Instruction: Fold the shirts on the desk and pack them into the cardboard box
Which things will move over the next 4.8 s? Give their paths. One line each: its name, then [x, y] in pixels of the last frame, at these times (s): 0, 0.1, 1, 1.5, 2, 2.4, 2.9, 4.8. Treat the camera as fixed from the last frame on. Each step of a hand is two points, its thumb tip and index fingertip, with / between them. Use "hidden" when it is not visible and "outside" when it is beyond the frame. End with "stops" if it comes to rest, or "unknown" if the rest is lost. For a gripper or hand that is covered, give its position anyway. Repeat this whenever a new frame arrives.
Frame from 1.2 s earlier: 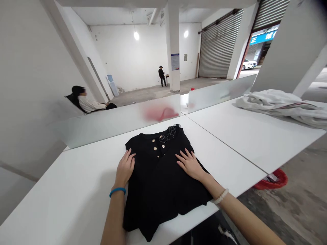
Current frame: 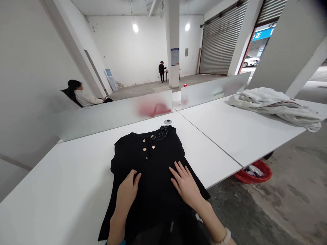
black top with gold buttons: [152, 178] [152, 178] [152, 183] [155, 190] [145, 197] [141, 178] [141, 172] [157, 165]
left hand: [140, 172]/[139, 176] [131, 173]/[131, 175] [105, 224]/[105, 220] [113, 238]/[110, 220] [66, 231]/[75, 235] [143, 194]/[136, 176] [138, 187]/[132, 175] [159, 183]/[163, 175]
right hand: [172, 178]/[168, 166] [173, 177]/[168, 166] [197, 183]/[197, 174] [202, 190]/[203, 179] [201, 158]/[203, 155] [152, 175]/[150, 165] [173, 152]/[175, 143] [156, 187]/[151, 172]

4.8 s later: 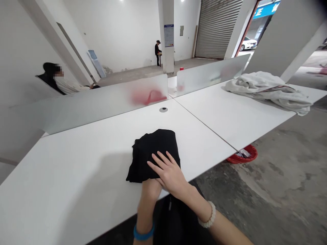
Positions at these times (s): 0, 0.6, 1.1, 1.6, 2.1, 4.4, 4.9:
black top with gold buttons: [154, 154] [141, 153] [140, 152] [145, 157] [151, 215] hidden hidden
left hand: [157, 171]/[160, 163] [121, 181]/[126, 180] [127, 167]/[125, 161] [133, 169]/[125, 164] [129, 239]/[133, 218] unknown
right hand: [154, 176]/[148, 161] [129, 180]/[126, 166] [138, 161]/[134, 154] [160, 152]/[168, 141] [169, 195]/[168, 172] [121, 215]/[117, 205] [120, 219]/[112, 218]

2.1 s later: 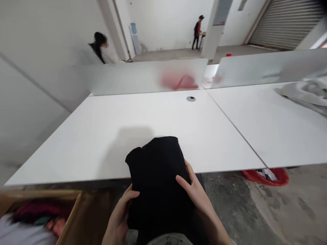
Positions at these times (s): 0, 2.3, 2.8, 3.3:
black top with gold buttons: [157, 182] hidden hidden outside
right hand: [177, 174]/[181, 157] [134, 172]/[132, 164] [132, 175]/[127, 171] [92, 199]/[85, 196]

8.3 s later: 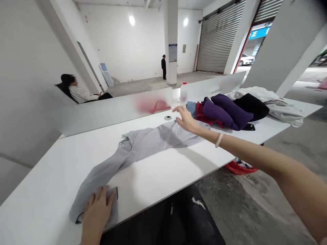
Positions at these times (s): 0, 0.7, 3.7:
light grey button-up shirt: hidden [141, 145] [165, 157]
right hand: [179, 117]/[173, 111] [179, 126]/[177, 128] [172, 198]/[171, 199]

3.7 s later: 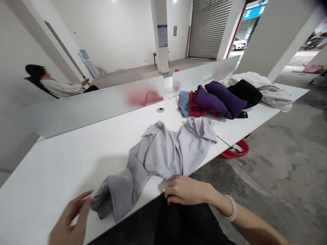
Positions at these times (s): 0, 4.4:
light grey button-up shirt: [158, 155] [127, 164]
right hand: [167, 198]/[167, 199] [164, 88]/[161, 88]

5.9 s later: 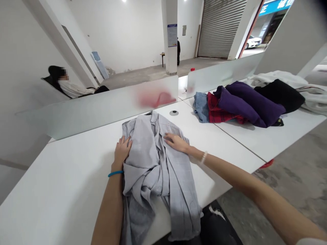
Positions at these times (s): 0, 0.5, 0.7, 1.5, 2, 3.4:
light grey button-up shirt: [152, 163] [151, 164] [154, 170] [155, 164] [155, 163] [164, 172]
left hand: [131, 142]/[131, 138] [127, 139]/[126, 135] [136, 148]/[136, 135] [150, 207]/[153, 190] [132, 209]/[138, 195] [180, 194]/[189, 203]
right hand: [166, 141]/[164, 138] [208, 211]/[205, 218] [197, 225]/[199, 225] [296, 162]/[284, 156] [185, 198]/[177, 181] [199, 205]/[193, 177]

